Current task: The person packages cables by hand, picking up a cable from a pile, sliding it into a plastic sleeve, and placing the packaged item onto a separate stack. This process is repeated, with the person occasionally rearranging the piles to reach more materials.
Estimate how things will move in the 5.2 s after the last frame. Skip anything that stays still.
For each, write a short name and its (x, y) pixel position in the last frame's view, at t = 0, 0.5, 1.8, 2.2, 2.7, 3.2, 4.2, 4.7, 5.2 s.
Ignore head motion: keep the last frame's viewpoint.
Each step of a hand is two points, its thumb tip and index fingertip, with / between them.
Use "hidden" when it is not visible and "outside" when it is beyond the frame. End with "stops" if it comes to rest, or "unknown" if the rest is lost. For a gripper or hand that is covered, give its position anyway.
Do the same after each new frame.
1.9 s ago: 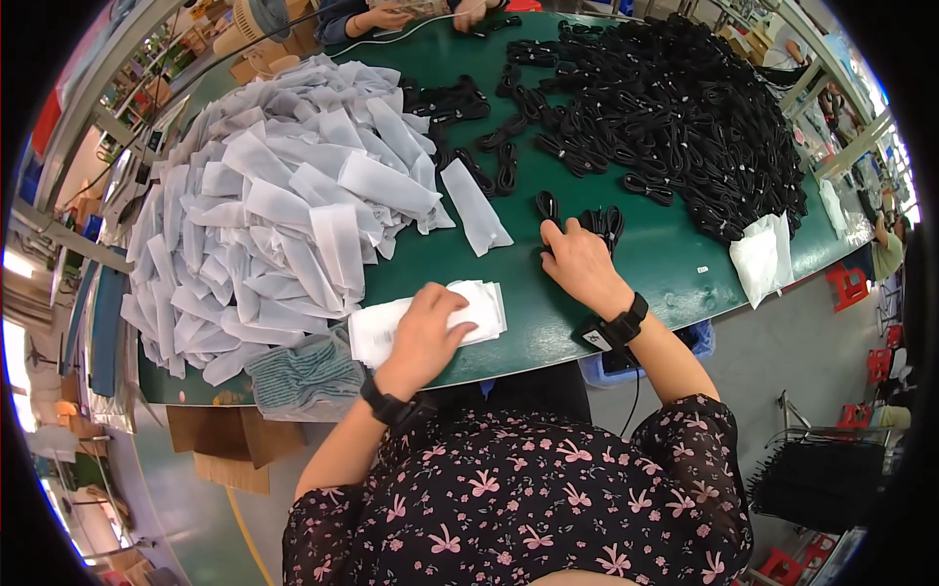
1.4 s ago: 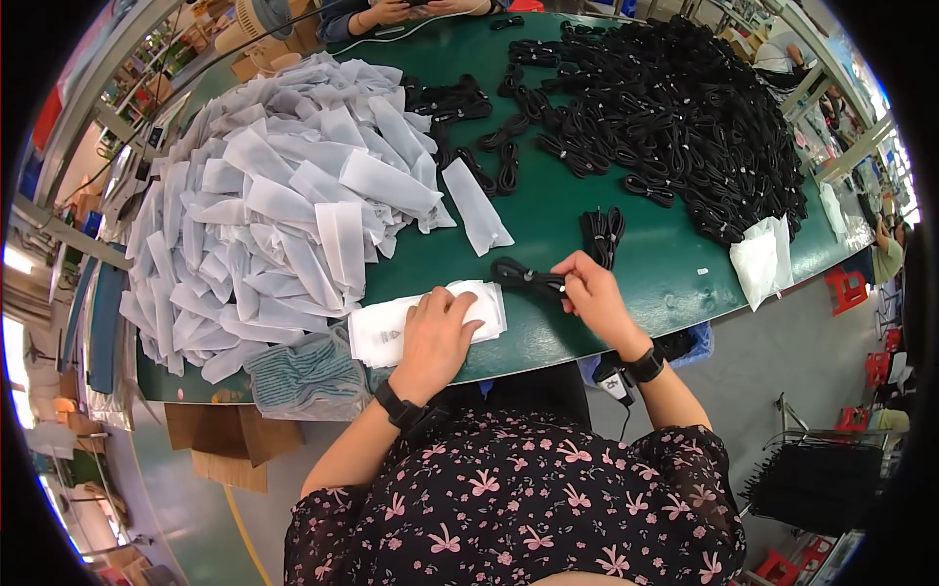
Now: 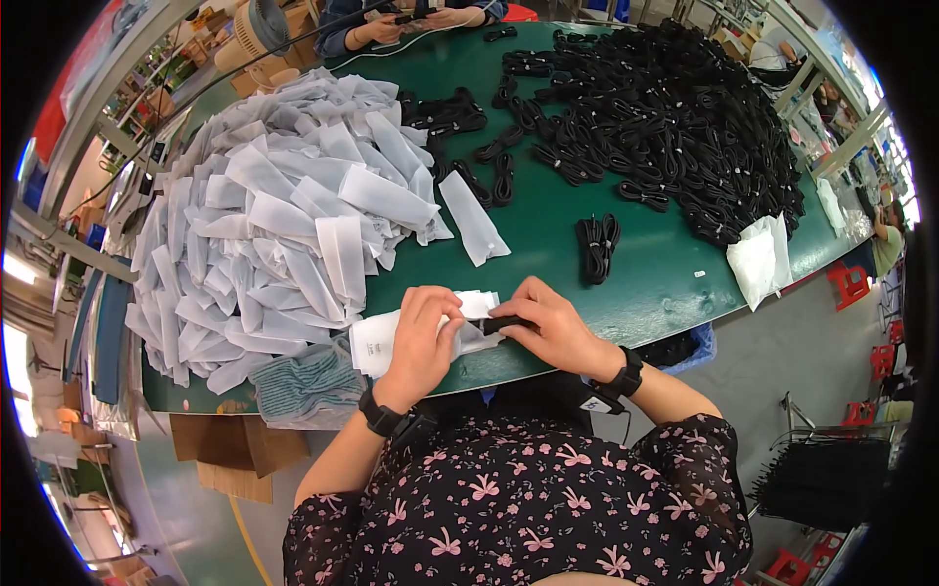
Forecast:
pile of sleeved cables: (276, 220) (276, 220) (251, 218) (264, 212) (271, 207) (273, 211) (277, 219) stops
cable in white sleeve: hidden hidden hidden (370, 153) (370, 153) (370, 153) (370, 153) (370, 153) (401, 267)
white plastic sleeve: (418, 334) (425, 256) hidden hidden hidden hidden hidden hidden hidden
bunch of black cables: (445, 116) (445, 116) (445, 116) (445, 116) (450, 109) (488, 134) (500, 149) stops
left hand: (456, 320)/(457, 317) (394, 238)/(402, 247) (356, 289)/(362, 228) (305, 259)/(293, 207) (312, 267)/(298, 210) unknown
right hand: (502, 330)/(501, 314) (474, 204)/(485, 198) (383, 254)/(355, 179) (324, 231)/(286, 162) (408, 122)/(399, 104) (467, 149)/(456, 135) (465, 128)/(457, 119) (504, 210)/(494, 192) (565, 250)/(548, 221)

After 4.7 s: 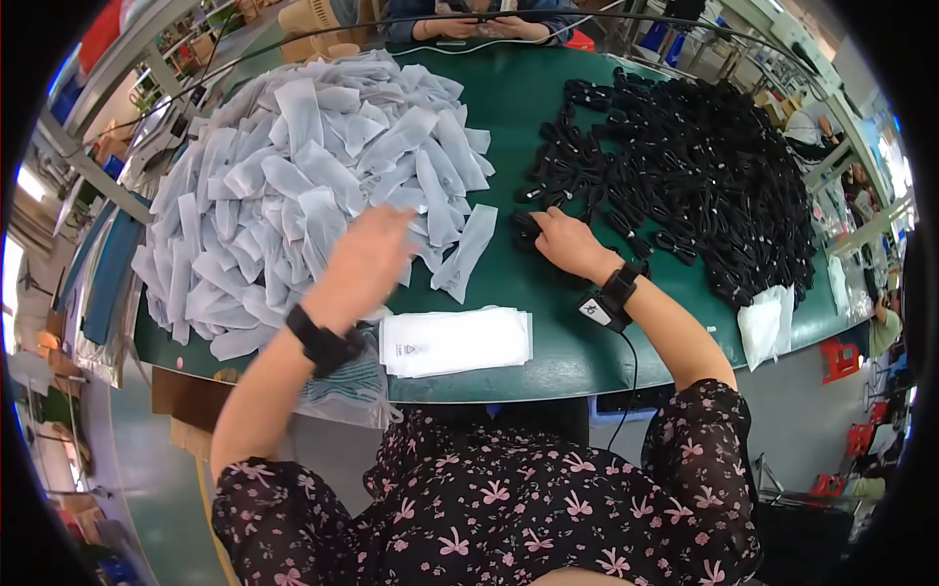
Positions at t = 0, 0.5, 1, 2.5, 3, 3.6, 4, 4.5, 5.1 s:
coiled black cable: hidden (592, 275) (563, 303) (521, 350) (520, 348) hidden hidden hidden hidden
white plastic sleeve: hidden hidden (454, 340) (434, 340) (450, 342) (354, 206) (357, 227) stops
coiled black cable: hidden hidden (579, 269) (579, 269) (579, 269) (569, 273) (553, 301) (522, 334) (513, 349)
left hand: (403, 254)/(410, 206) (460, 226)/(459, 223) (320, 328)/(318, 307) (479, 347)/(476, 344) (491, 346)/(489, 342) (361, 227)/(354, 211) (488, 343)/(484, 336) (478, 338)/(474, 337) (492, 340)/(487, 334)
right hand: (542, 234)/(535, 214) (599, 285)/(588, 255) (571, 319)/(565, 287) (527, 363)/(516, 338) (520, 350)/(524, 329) (578, 289)/(568, 268) (567, 303)/(555, 286) (538, 339)/(533, 323) (516, 348)/(531, 334)

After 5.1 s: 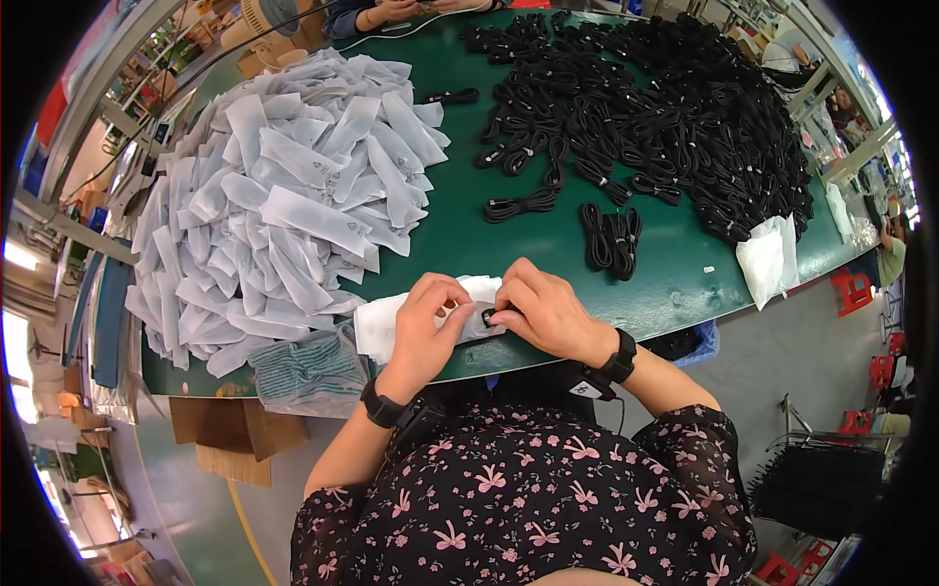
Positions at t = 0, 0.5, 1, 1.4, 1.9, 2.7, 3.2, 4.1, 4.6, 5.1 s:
white plastic sleeve: (425, 319) (447, 286) (394, 228) stops
coiled black cable: (594, 236) (594, 236) (559, 241) (518, 277) (517, 292) (514, 320) (493, 295) hidden hidden hidden
white plastic sleeve: hidden hidden (417, 320) (417, 320) (418, 319) (425, 292) (448, 312) (355, 197) (365, 202) (365, 202)
coiled black cable: (519, 205) (519, 205) (519, 205) (519, 205) (519, 205) (519, 205) (519, 205) (519, 205) (521, 231) (497, 309)
left hand: (470, 310)/(463, 305) (417, 262)/(418, 260) (464, 316)/(462, 306) (478, 316)/(470, 306) (467, 314)/(465, 307) (471, 322)/(471, 318) (452, 292)/(450, 294) (328, 210)/(328, 204) (470, 317)/(466, 307) (458, 310)/(453, 307)
right hand: (494, 315)/(507, 299) (492, 283)/(501, 259) (574, 254)/(578, 238) (528, 290)/(529, 273) (524, 302)/(525, 286) (509, 315)/(506, 311) (487, 329)/(477, 302) (511, 195)/(509, 184) (534, 249)/(536, 235) (525, 317)/(508, 298)

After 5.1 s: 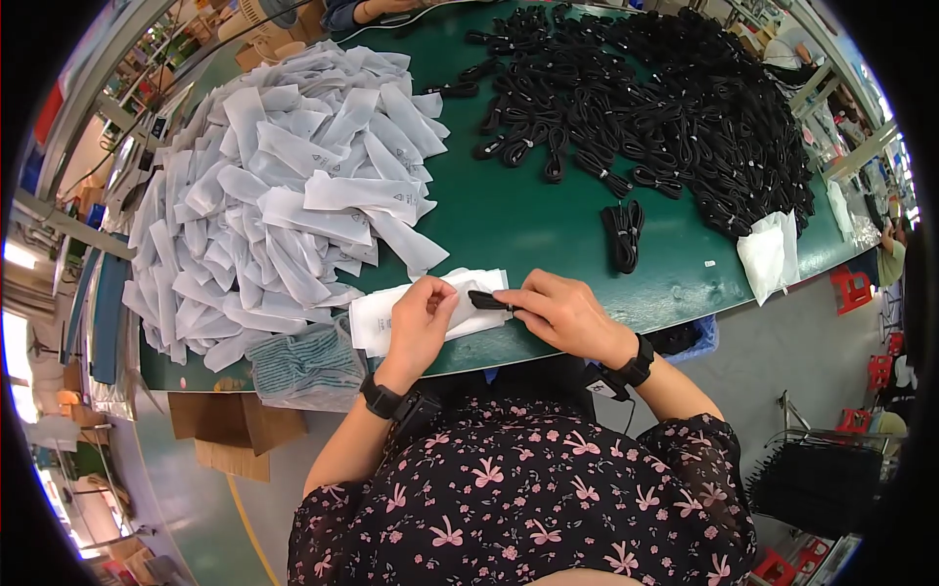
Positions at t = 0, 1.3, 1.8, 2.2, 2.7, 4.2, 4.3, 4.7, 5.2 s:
coiled black cable: (496, 302) (389, 214) (423, 269) (441, 280) hidden hidden hidden hidden hidden
white plastic sleeve: (418, 312) (362, 223) (438, 278) (461, 300) (461, 282) (380, 207) stops
coiled black cable: (615, 236) (615, 236) (615, 236) (615, 236) (615, 236) (510, 271) (509, 274) (500, 294) (479, 308)
left hand: (457, 302)/(451, 300) (350, 202)/(354, 202) (417, 224)/(432, 231) (436, 239)/(448, 248) (433, 232)/(448, 232) (464, 316)/(458, 300) (463, 314)/(458, 301) (453, 306)/(448, 303) (457, 311)/(451, 309)
right hand: (524, 310)/(507, 291) (556, 242)/(551, 218) (450, 281)/(442, 262) (465, 280)/(458, 260) (476, 256)/(475, 243) (533, 283)/(530, 265) (529, 286)/(525, 268) (512, 308)/(505, 280) (515, 321)/(486, 301)

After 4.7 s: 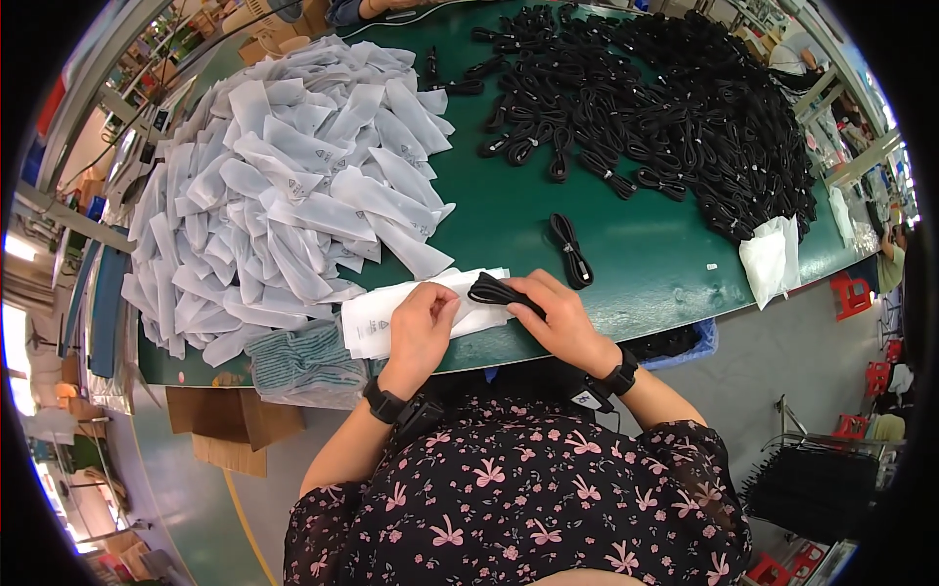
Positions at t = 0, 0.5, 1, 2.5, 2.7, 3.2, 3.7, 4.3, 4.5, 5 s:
coiled black cable: (503, 293) (482, 307) (560, 268) (467, 264) (462, 272) (455, 290) hidden hidden hidden hidden
white plastic sleeve: (411, 314) (413, 313) (417, 313) (456, 312) (449, 320) (465, 351) (487, 278) (366, 183) (220, 153) (220, 153)
coiled black cable: (569, 251) (569, 251) (569, 251) (569, 251) (569, 251) (569, 251) (569, 251) (569, 251) (563, 250) (525, 265)
left hand: (455, 304)/(450, 301) (459, 309)/(453, 307) (455, 309)/(449, 305) (449, 258)/(453, 262) (437, 247)/(452, 253) (443, 265)/(464, 266) (477, 314)/(484, 288) (370, 235)/(349, 198) (230, 166)/(211, 150) (468, 312)/(459, 297)
right hand: (514, 307)/(508, 278) (517, 320)/(488, 299) (547, 280)/(548, 248) (484, 285)/(482, 251) (476, 298)/(466, 262) (480, 306)/(478, 303) (557, 238)/(566, 219) (552, 216)/(570, 216) (572, 228)/(584, 219) (538, 282)/(536, 243)

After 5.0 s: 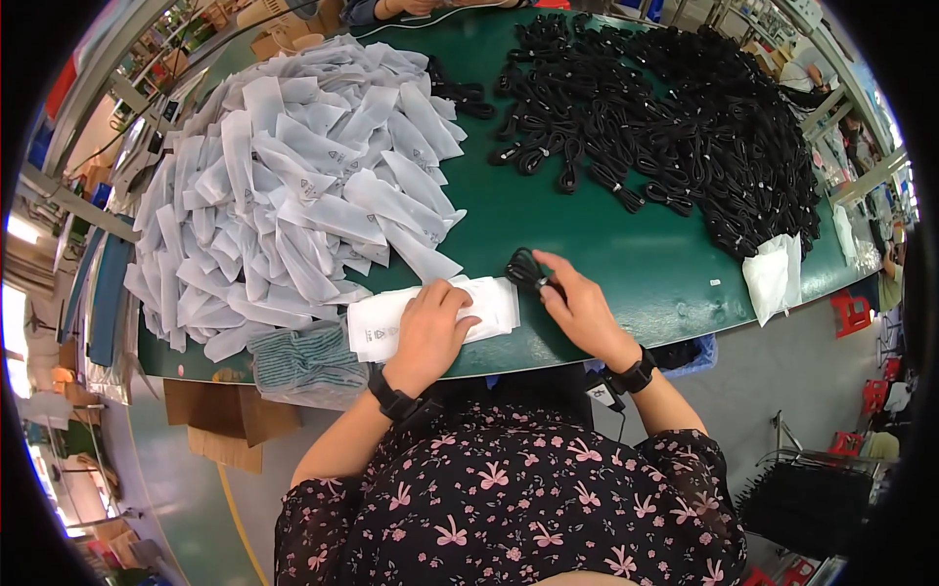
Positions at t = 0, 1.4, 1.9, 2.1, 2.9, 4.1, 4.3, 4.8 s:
pile of sleeved cables: (291, 190) (291, 190) (291, 190) (291, 190) (288, 160) (287, 191) stops
coiled black cable: (534, 275) (510, 317) (453, 284) hidden hidden hidden hidden hidden
white plastic sleeve: (418, 318) (426, 315) (460, 290) (362, 201) hidden hidden hidden hidden
bunch of black cables: (462, 97) (462, 97) (462, 97) (462, 97) (462, 102) (563, 194) stops
coiled black cable: hidden hidden hidden hidden hidden (557, 249) (561, 253) (517, 300)
left hand: (473, 319)/(465, 303) (467, 317)/(467, 315) (436, 249)/(445, 255) (300, 180)/(320, 169) (331, 234)/(320, 172) (480, 329)/(478, 317) (477, 323)/(473, 314) (467, 319)/(463, 311)
right hand: (544, 292)/(544, 254) (501, 330)/(492, 307) (477, 306)/(464, 278) (485, 258)/(473, 234) (452, 115)/(447, 94) (566, 260)/(568, 241) (561, 268)/(565, 251) (520, 315)/(518, 283)

